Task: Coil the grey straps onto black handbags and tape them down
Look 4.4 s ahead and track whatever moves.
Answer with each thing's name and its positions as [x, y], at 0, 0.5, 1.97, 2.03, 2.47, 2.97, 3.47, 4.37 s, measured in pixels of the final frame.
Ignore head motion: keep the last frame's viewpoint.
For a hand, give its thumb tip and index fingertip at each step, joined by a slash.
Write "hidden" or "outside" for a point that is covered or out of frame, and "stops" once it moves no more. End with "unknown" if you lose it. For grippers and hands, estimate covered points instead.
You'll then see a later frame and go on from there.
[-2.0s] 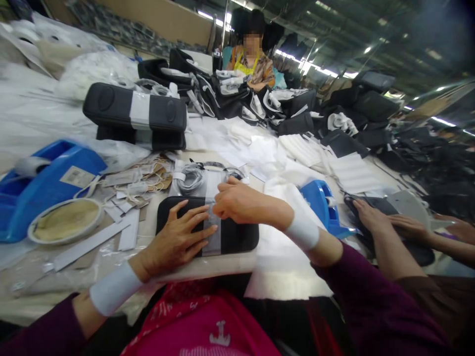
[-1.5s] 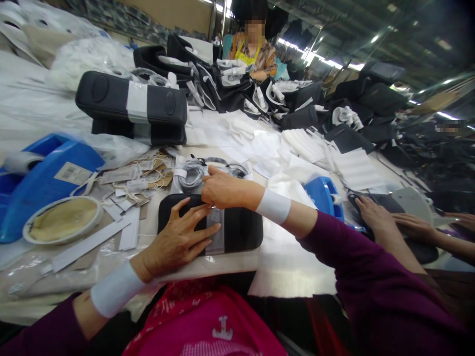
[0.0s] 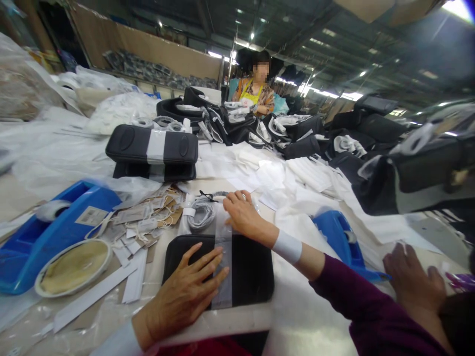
black handbag with grey straps: [219, 265] [222, 264] [227, 289] stops
brown hang tag with string: hidden hidden hidden hidden [127, 201] [98, 159] [173, 184] [253, 250]
left hand: [213, 286]/[230, 273] [199, 259]/[200, 235] [142, 219]/[144, 222] [150, 218]/[145, 225] [137, 194]/[135, 199] [122, 137]/[120, 142] [199, 159]/[189, 162] [244, 233]/[252, 212]
right hand: [226, 222]/[226, 210] [264, 214]/[269, 207] [266, 241]/[261, 229] [265, 241]/[260, 230] [260, 238]/[254, 230] [207, 205]/[198, 195] [216, 202]/[207, 186] [246, 230]/[238, 226]

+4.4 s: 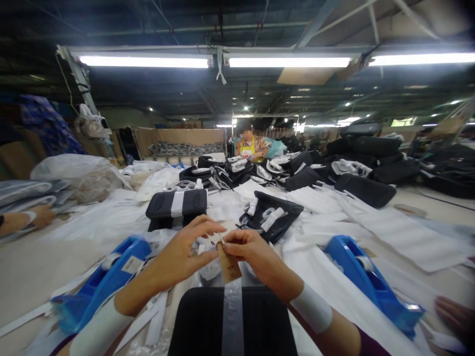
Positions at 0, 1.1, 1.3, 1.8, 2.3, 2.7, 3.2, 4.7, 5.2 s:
brown hang tag with string: [229, 263] [239, 285] [233, 293] [237, 273] [240, 262] [259, 251] [264, 246] [256, 236] hidden
left hand: [221, 251]/[226, 237] [227, 235]/[225, 235] [230, 234]/[228, 234] [241, 245]/[238, 245] [241, 233]/[239, 233] [235, 223]/[231, 221] [243, 248]/[241, 250] [242, 235]/[240, 233] unknown
right hand: [221, 248]/[222, 249] [233, 282]/[222, 254] [230, 285]/[221, 258] [225, 278]/[227, 279] [238, 252]/[237, 248] [241, 229]/[242, 234] [250, 241]/[252, 241] [258, 237]/[252, 239] [230, 227]/[231, 228]

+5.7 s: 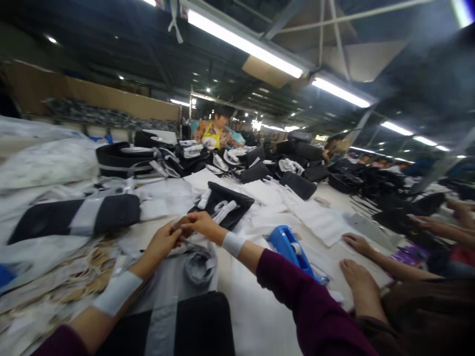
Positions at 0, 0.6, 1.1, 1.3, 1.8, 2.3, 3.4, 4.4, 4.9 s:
black handbag with grey straps: [165, 321] [165, 321] [165, 321] [165, 321] [165, 321] [165, 321] outside outside [149, 338]
brown hang tag with string: hidden [182, 238] [181, 242] [179, 240] [173, 237] [193, 234] hidden [180, 249] [180, 249]
left hand: [187, 231]/[183, 228] [174, 235]/[169, 228] [174, 233]/[180, 224] [176, 230]/[184, 220] [161, 239]/[159, 237] [175, 227]/[180, 227] outside/[82, 346] outside/[106, 344] unknown

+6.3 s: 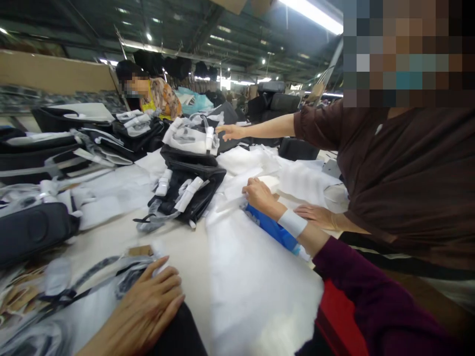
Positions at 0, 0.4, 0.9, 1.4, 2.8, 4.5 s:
black handbag with grey straps: [126, 326] outside outside outside outside outside
white foam sheet: [249, 193] [260, 246] [214, 322] hidden hidden hidden
white foam sheet: hidden hidden [226, 260] [226, 260] [219, 265] [203, 335]
left hand: [185, 295]/[181, 308] [191, 291]/[183, 307] [191, 292]/[189, 304] [183, 296]/[181, 311] [177, 297]/[176, 314] [175, 299]/[177, 309]
right hand: [251, 193]/[246, 193] [269, 219]/[250, 226] [219, 307]/[196, 300] [207, 329]/[190, 291] [218, 261]/[215, 233] [191, 314]/[171, 290]

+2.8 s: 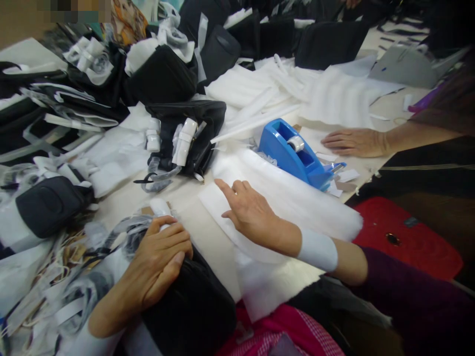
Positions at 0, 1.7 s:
black handbag with grey straps: [156, 307] [146, 304]
white foam sheet: [226, 218] [213, 294]
left hand: [185, 254]/[189, 266] [185, 254]/[194, 258]
right hand: [229, 211]/[219, 183] [206, 263]/[180, 246]

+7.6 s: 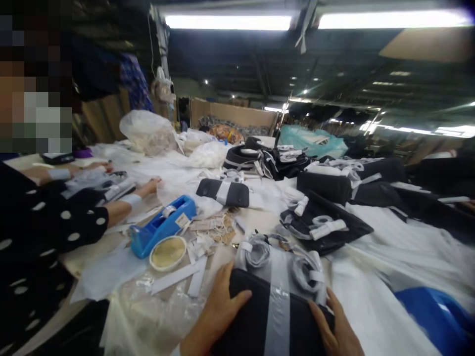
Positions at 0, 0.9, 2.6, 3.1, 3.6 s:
black handbag with grey straps: [276, 314] [255, 292] hidden [264, 247] [278, 275]
left hand: [244, 296]/[233, 266] [232, 308]/[225, 273] unknown
right hand: [319, 316]/[320, 292] [221, 270]/[229, 279] unknown

